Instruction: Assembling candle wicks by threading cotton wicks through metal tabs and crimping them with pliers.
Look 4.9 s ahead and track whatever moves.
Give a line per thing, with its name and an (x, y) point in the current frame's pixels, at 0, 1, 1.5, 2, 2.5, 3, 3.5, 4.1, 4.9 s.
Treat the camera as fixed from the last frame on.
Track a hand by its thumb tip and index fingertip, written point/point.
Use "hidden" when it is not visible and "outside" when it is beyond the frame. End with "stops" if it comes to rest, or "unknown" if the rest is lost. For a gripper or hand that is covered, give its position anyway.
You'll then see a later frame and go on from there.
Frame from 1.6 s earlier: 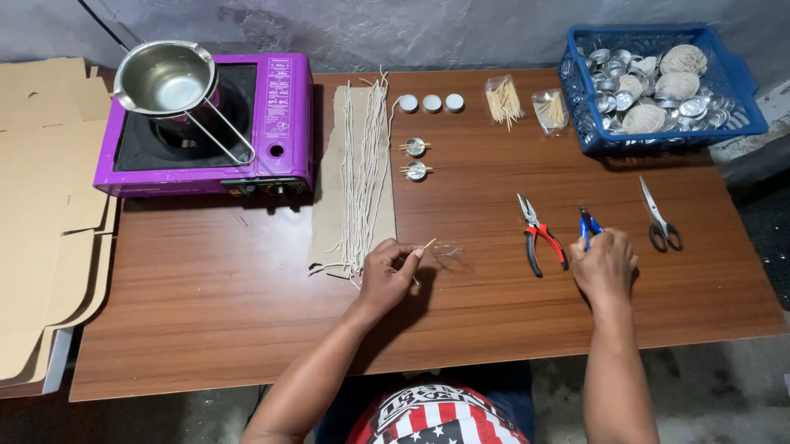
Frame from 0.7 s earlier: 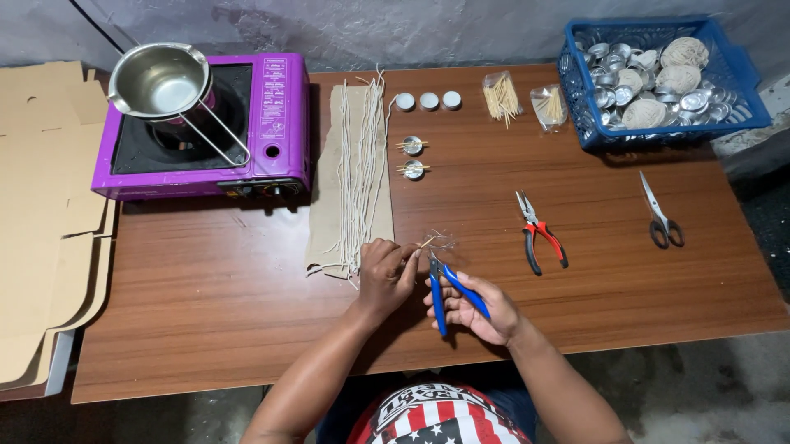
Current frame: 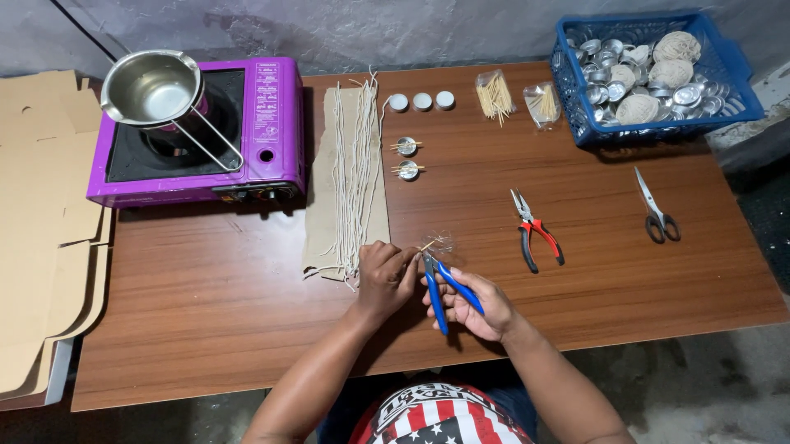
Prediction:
blue-handled wire cutters: (444, 287) (443, 289) (443, 289) (443, 290) (457, 285) (470, 249) (493, 240) stops
toothpick wick holder: (423, 248) (426, 251) (424, 248) (426, 250) (416, 244) (417, 246) (431, 264) stops
thin wire bundle: (438, 244) (441, 248) (437, 258) (439, 257) (445, 253) (453, 244) (471, 230) stops
left hand: (416, 254)/(417, 255) (421, 257)/(422, 255) (418, 255)/(419, 253) (419, 256)/(420, 255) (410, 250)/(412, 246) (419, 254)/(421, 247) (424, 270)/(426, 266) (422, 264)/(423, 256) (422, 263)/(424, 259)
right hand: (454, 272)/(430, 281) (447, 277)/(434, 283) (450, 279)/(429, 285) (448, 276)/(434, 285) (456, 277)/(448, 279) (468, 265)/(482, 235) (444, 268)/(437, 254) (438, 259)/(434, 260) (435, 262)/(432, 257)

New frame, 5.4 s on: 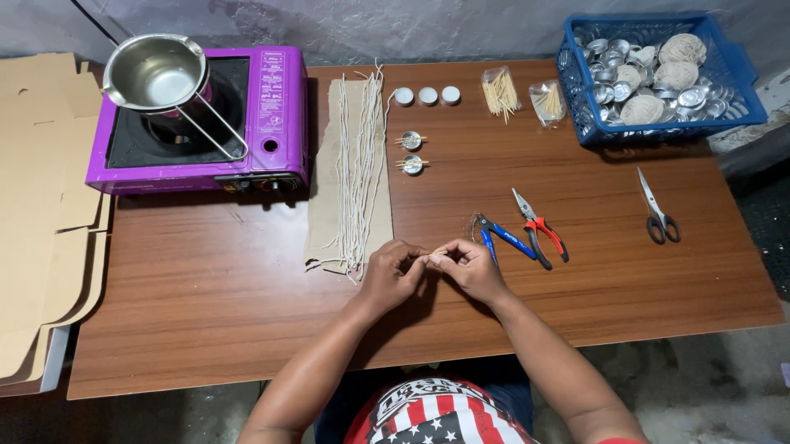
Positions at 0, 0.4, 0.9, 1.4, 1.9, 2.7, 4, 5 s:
left hand: (426, 258)/(426, 254) (423, 260)/(425, 258) (425, 266)/(426, 262) (428, 272)/(427, 268) (434, 272)/(435, 260) (431, 268)/(433, 260) stops
right hand: (433, 259)/(436, 251) (431, 258)/(429, 255) (436, 265)/(431, 258) (436, 269)/(433, 266) (436, 270)/(432, 267) (436, 268)/(432, 264) (436, 261)/(432, 263) (443, 261)/(445, 267)

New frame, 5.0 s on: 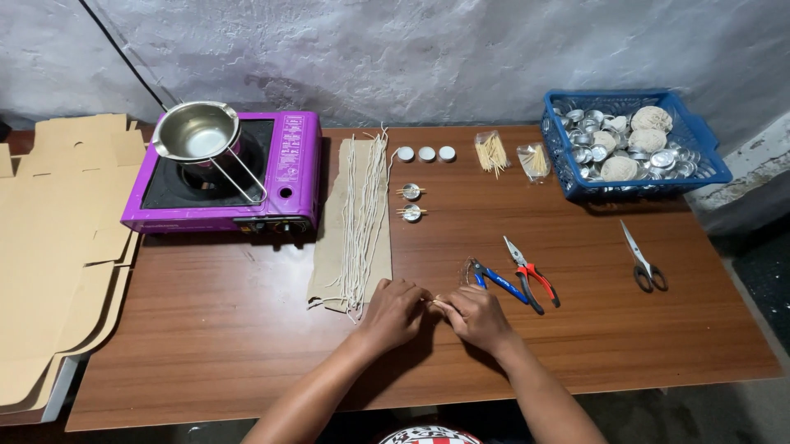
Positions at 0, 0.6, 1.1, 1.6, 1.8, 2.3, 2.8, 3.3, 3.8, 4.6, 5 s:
red and black needle-nose pliers: (527, 271) (524, 267) (527, 270) (496, 309) (479, 320) (465, 309) (460, 307) stops
toothpick wick holder: (433, 301) (433, 286) (432, 281) (431, 281) (429, 278) (428, 279) stops
left hand: (425, 305)/(427, 302) (428, 291)/(430, 288) (426, 290)/(426, 281) (427, 285)/(428, 283) (425, 284)/(426, 280) (425, 285)/(426, 282) (424, 285)/(424, 282) (425, 285)/(426, 285) (422, 288)/(422, 290) stops
right hand: (438, 303)/(440, 308) (517, 279)/(531, 269) (524, 292)/(538, 290) (512, 323)/(508, 330) (491, 331)/(488, 338) (472, 326)/(479, 335) (462, 322)/(470, 331) (448, 324)/(474, 322) (467, 317)/(460, 305) stops

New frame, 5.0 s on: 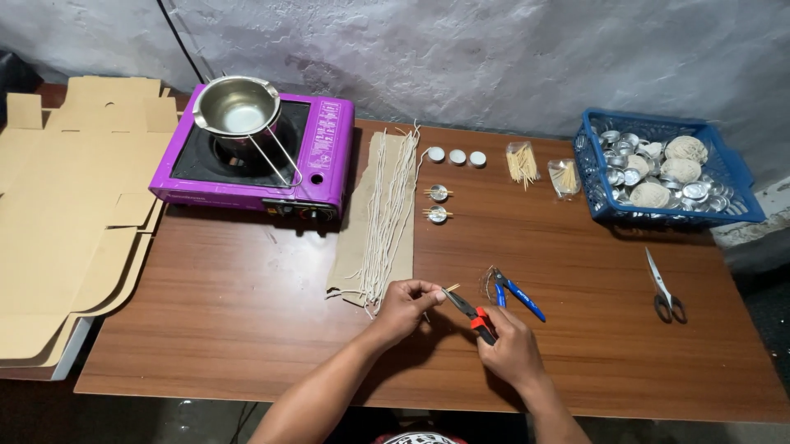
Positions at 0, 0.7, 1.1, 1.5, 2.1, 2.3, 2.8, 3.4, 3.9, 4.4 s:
red and black needle-nose pliers: (478, 319) (491, 327) (592, 310) stops
toothpick wick holder: (448, 290) (448, 294) (447, 280) (456, 282) (438, 296) (450, 289) (462, 274) (449, 275) stops
short wick with metal tab: (426, 317) (426, 320) (425, 318) (425, 318) (425, 318) (425, 318) (428, 297) (433, 271) (430, 269) (435, 278)
left hand: (444, 294)/(442, 296) (445, 298)/(444, 296) (443, 293)/(438, 286) (448, 293)/(449, 284) (426, 303)/(432, 286) (418, 314)/(424, 302) (425, 310)/(422, 309) (431, 274)/(430, 266) (428, 275)/(430, 267) (437, 280)/(435, 271)
right hand: (488, 330)/(478, 315) (494, 338)/(508, 344) (576, 318)/(599, 326) (574, 299)/(590, 298) (444, 298)/(446, 298) (458, 291)/(458, 289) (468, 278)/(465, 273) (455, 281)/(454, 278) stops

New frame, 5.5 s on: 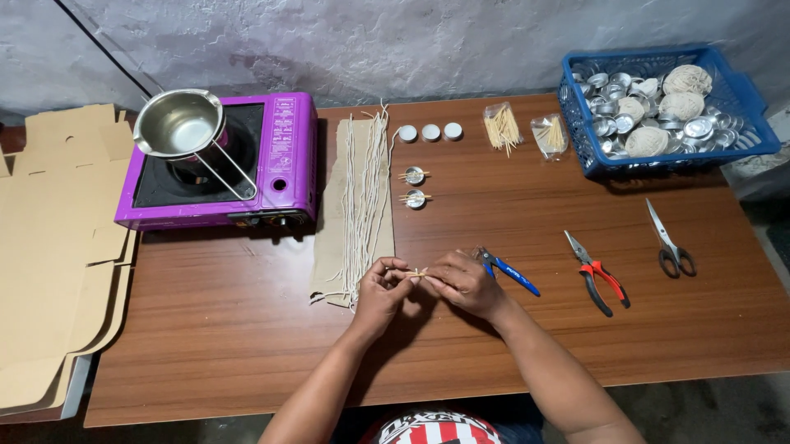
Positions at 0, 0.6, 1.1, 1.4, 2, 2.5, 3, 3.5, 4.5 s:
left hand: (415, 280)/(404, 266) (411, 287)/(412, 278) (405, 288)/(408, 283) (408, 289)/(406, 281) (408, 287)/(409, 273) (408, 284)/(408, 278) (405, 287)/(403, 283) stops

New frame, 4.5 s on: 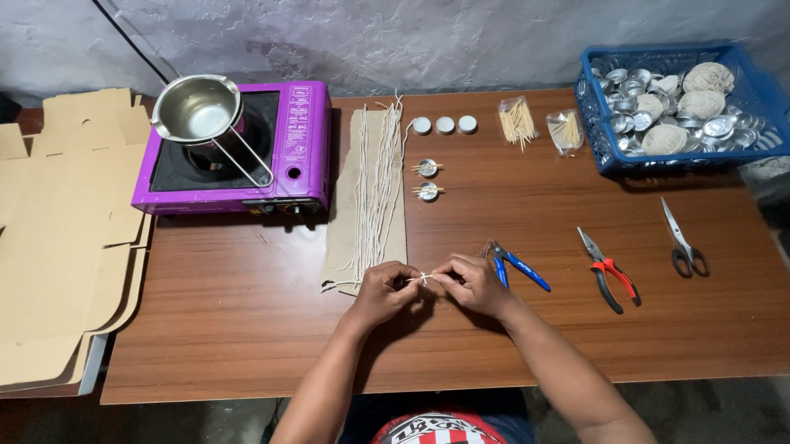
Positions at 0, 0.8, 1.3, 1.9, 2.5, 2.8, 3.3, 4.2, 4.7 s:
toothpick wick holder: (425, 276) (424, 271) (424, 267) (427, 264) (430, 269) (431, 271) (426, 261) (429, 256) (421, 259)
short wick with metal tab: (423, 279) (419, 276) (418, 270) (424, 266) (425, 270) (425, 271) (419, 262) (423, 258) (415, 261)
left hand: (422, 281)/(420, 278) (418, 279)/(420, 272) (409, 268)/(416, 260) (414, 269)/(416, 256) (420, 276)/(421, 270) (417, 278)/(420, 271) (410, 270)/(419, 267) (417, 266)/(416, 260) (411, 265)/(411, 265)
right hand: (436, 275)/(434, 274) (438, 268)/(433, 265) (439, 267)/(435, 265) (439, 267)/(435, 264) (437, 269)/(434, 267) (438, 273)/(435, 273) (523, 208)/(519, 205) (656, 110)/(649, 113) (510, 171)/(509, 164)

